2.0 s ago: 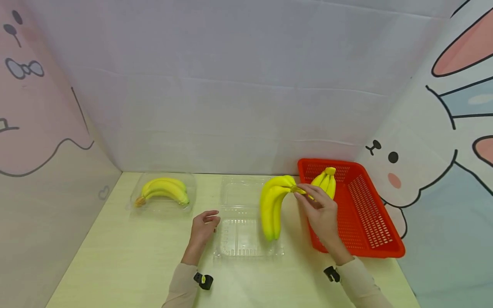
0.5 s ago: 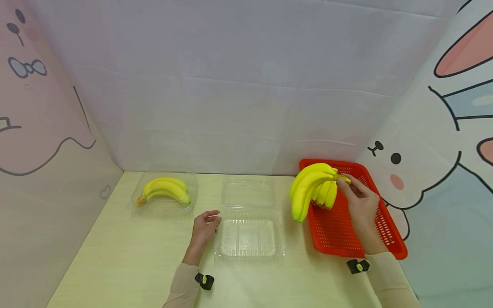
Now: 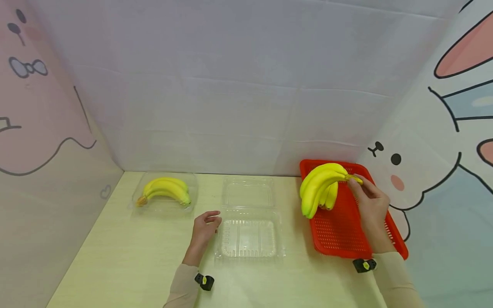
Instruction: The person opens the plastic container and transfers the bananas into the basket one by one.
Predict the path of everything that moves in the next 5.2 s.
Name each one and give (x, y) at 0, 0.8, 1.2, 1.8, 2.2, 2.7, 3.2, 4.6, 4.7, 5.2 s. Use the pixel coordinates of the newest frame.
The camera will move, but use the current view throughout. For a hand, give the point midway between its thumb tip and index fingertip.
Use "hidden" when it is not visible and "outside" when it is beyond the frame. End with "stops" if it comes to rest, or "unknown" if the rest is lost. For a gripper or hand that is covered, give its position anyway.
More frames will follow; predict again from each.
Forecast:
bunch of yellow bananas: (319, 181) (333, 183) (341, 184) (351, 186) (352, 189) (352, 197) (349, 202) stops
right hand: (353, 178) (367, 179) (372, 180) (385, 182) (385, 184) (379, 190) (378, 192) (372, 196) (364, 199) (351, 210)

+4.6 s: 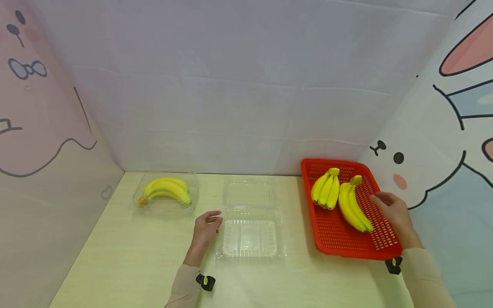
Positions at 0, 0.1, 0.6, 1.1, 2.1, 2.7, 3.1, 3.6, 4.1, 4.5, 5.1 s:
empty clear plastic clamshell container: (250, 220) (250, 220) (250, 220) (250, 220) (254, 218) (258, 217) (261, 215) (264, 215) (267, 214) (269, 213) (273, 212)
left hand: (220, 217) (220, 217) (220, 217) (219, 217) (224, 215) (230, 214) (232, 213) (236, 211) (239, 210) (242, 209) (247, 207)
right hand: (374, 195) (366, 198) (353, 210) (349, 209) (335, 209) (325, 213) (319, 217) (314, 223) stops

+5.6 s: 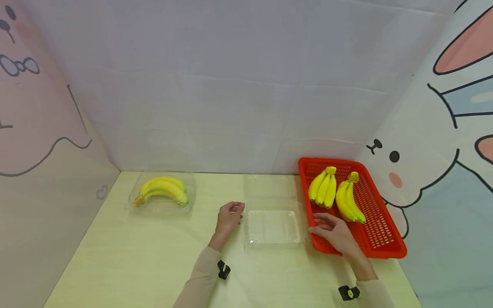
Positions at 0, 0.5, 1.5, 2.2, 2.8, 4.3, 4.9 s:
left hand: (243, 205) (233, 203) (210, 197) (190, 196) (173, 199) (155, 213) (156, 212)

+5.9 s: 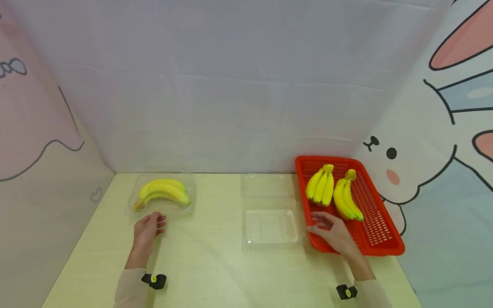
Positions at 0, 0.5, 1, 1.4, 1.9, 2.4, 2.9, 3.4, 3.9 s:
clear plastic container with bananas: (163, 194) (168, 196) (171, 198) (173, 202) (175, 207) (177, 212) (178, 217) (178, 224) (178, 229)
left hand: (159, 214) (164, 217) (167, 221) (169, 225) (171, 230) (173, 236) (174, 242) (172, 249) (172, 254)

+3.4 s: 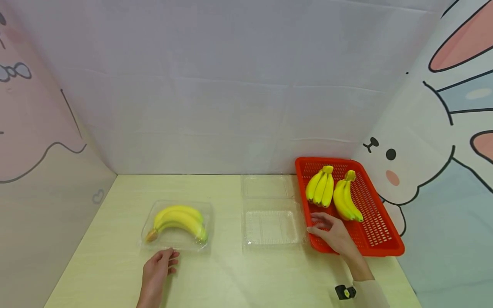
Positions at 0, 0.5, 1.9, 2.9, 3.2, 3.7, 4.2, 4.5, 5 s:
clear plastic container with bananas: (178, 224) (178, 229) (177, 243) (182, 245) stops
left hand: (172, 250) (172, 255) (173, 272) (178, 274) (180, 273) (182, 274) (179, 276) (175, 275) (167, 272)

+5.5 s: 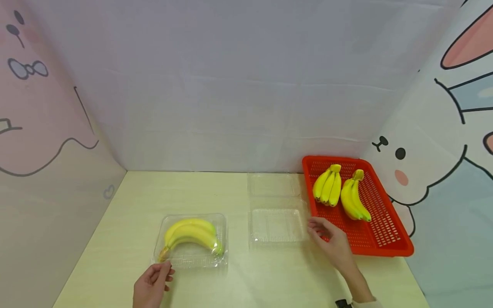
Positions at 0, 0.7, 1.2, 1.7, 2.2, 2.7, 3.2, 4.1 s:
left hand: (168, 265) (158, 261) (151, 259) (145, 259) (142, 259) (141, 260) (144, 260) (151, 259)
right hand: (306, 226) (288, 234) (275, 238) (262, 244) (251, 249) (239, 252) (231, 255) (224, 258)

